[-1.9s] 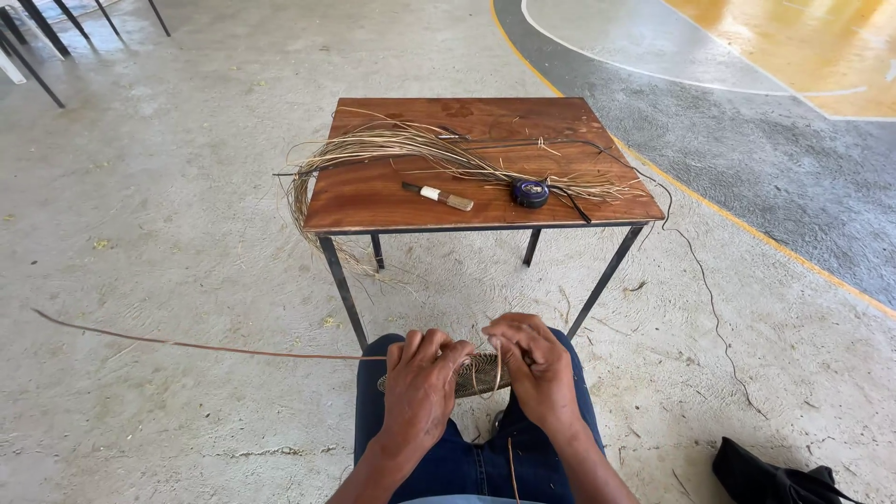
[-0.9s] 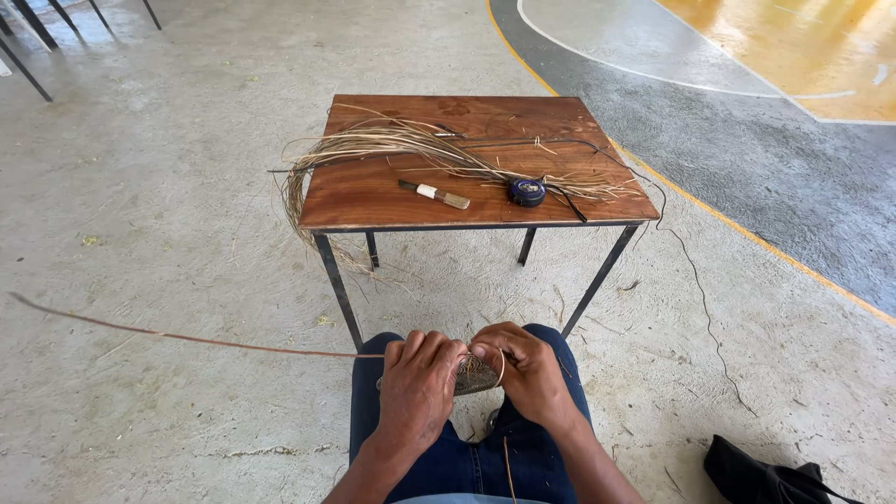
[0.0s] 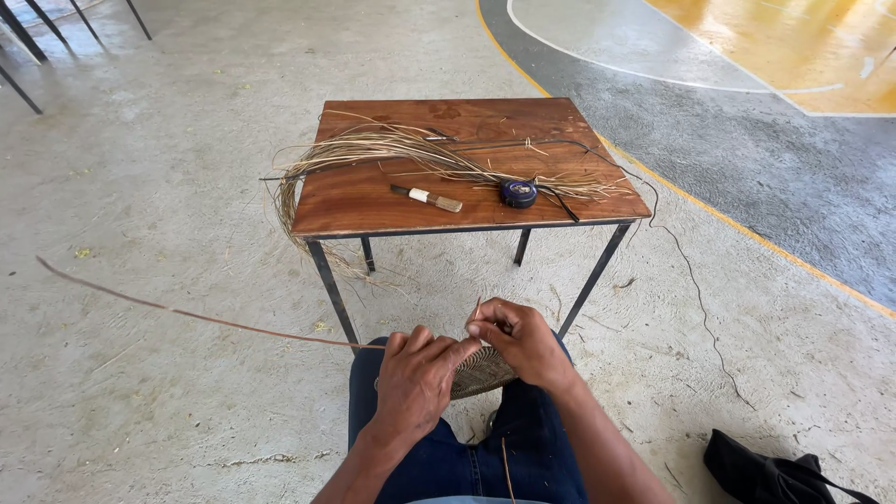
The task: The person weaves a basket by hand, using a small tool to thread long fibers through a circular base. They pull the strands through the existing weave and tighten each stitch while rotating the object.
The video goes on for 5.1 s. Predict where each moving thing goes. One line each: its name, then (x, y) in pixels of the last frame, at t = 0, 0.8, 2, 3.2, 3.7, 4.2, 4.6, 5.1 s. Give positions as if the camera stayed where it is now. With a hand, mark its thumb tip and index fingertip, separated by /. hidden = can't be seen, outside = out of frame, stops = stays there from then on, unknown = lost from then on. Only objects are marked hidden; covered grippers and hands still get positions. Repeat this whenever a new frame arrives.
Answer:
thin pale weaving fiber strand: (473, 315) (493, 395) (504, 364) (512, 376) (523, 336) (497, 335) (495, 307) (489, 303)
left hand: (461, 360)/(476, 343) (453, 356)/(470, 336) (463, 371)/(457, 356) (480, 376)/(474, 374) (487, 356)/(482, 349) (481, 364)/(496, 349) (473, 349)/(487, 329) (471, 342)/(488, 326)
right hand: (475, 328)/(475, 328) (509, 376)/(501, 379) (483, 347)/(482, 341) (490, 362)/(485, 368) (500, 373)/(502, 363) (496, 329)/(496, 332) (487, 353)/(494, 343) (487, 368)/(491, 360)

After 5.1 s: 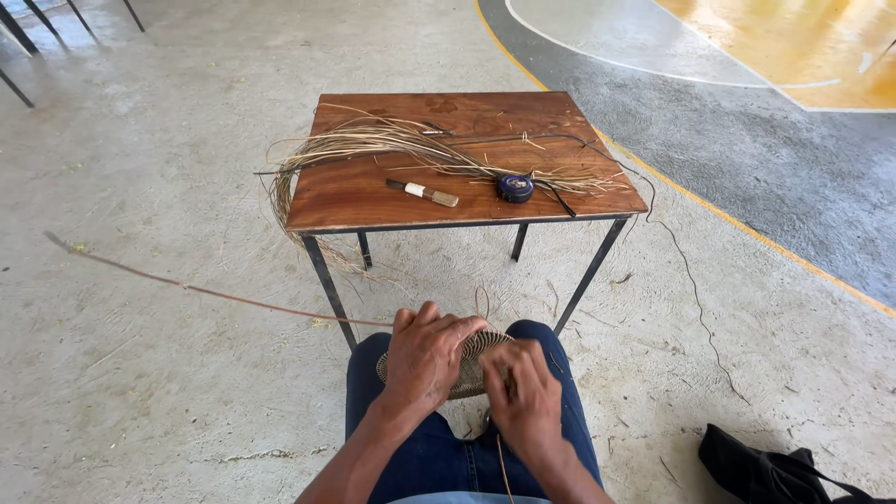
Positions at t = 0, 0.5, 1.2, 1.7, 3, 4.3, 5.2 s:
round woven basket base: (466, 365) (462, 368) (464, 376) (467, 378) (466, 393) (474, 369) (473, 376)
thin pale weaving fiber strand: (484, 300) (472, 362) (496, 369) (517, 368) (514, 412) (500, 310) (502, 328)
left hand: (467, 338)/(483, 322) (467, 342)/(482, 324) (470, 360)/(466, 353) (468, 375)/(468, 351) (470, 408)/(447, 399) (464, 345)/(498, 331) (472, 351)/(497, 333)
right hand: (482, 364)/(486, 356) (484, 391)/(473, 381) (518, 347)/(515, 335) (495, 350)/(494, 345) (500, 408)/(494, 397) (516, 346)/(518, 341) (493, 360)/(497, 353)

